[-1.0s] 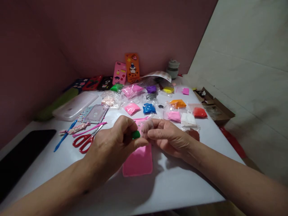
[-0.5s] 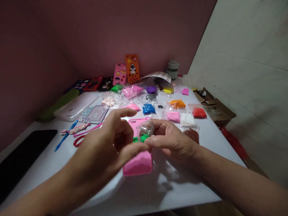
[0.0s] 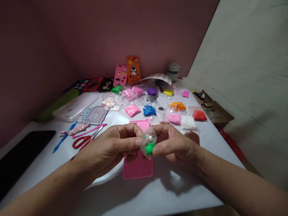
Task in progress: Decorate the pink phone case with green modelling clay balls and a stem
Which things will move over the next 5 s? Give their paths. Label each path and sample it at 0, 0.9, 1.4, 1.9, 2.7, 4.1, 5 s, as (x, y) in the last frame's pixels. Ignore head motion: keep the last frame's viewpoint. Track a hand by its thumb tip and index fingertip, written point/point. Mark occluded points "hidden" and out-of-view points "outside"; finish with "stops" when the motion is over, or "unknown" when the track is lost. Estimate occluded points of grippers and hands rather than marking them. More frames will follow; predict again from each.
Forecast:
pink phone case with green clay decoration: (138, 154) (138, 154) (138, 154) (138, 154) (138, 154) (138, 154) (123, 154)
small clear plastic bag: (149, 143) (146, 138) (146, 138) (151, 149) (150, 155) hidden hidden
small lump of green clay: (150, 148) (146, 141) (145, 138) (142, 139) (135, 150) hidden hidden
left hand: (149, 142)/(143, 144) (143, 136)/(139, 141) (133, 142)/(137, 149) (140, 169)/(145, 186) (143, 170)/(149, 192) (124, 133)/(128, 132) (128, 118)/(128, 129)
right hand: (151, 157)/(148, 145) (142, 150)/(151, 137) (141, 142)/(152, 138) (145, 146)/(150, 144) (139, 148)/(130, 147) (152, 149)/(152, 142) (146, 134)/(146, 135)

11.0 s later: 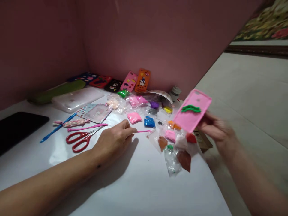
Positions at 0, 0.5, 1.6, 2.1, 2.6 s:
pink phone case with green clay decoration: (193, 110) (144, 149) (137, 154) stops
left hand: (130, 134)/(134, 135) (128, 136)/(126, 131) (119, 119)/(119, 122) (120, 120)/(120, 120) (123, 119)/(121, 124)
right hand: (202, 111)/(205, 104) (154, 139)/(153, 132) (160, 170)/(149, 165) unknown

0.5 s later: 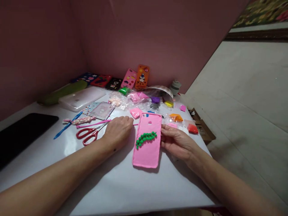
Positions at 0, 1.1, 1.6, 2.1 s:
pink phone case with green clay decoration: (148, 140) (142, 144) stops
left hand: (132, 130)/(129, 126) (123, 115)/(123, 118) (123, 116)/(123, 116) (126, 114)/(124, 119)
right hand: (156, 130)/(155, 124) (163, 155)/(153, 151) unknown

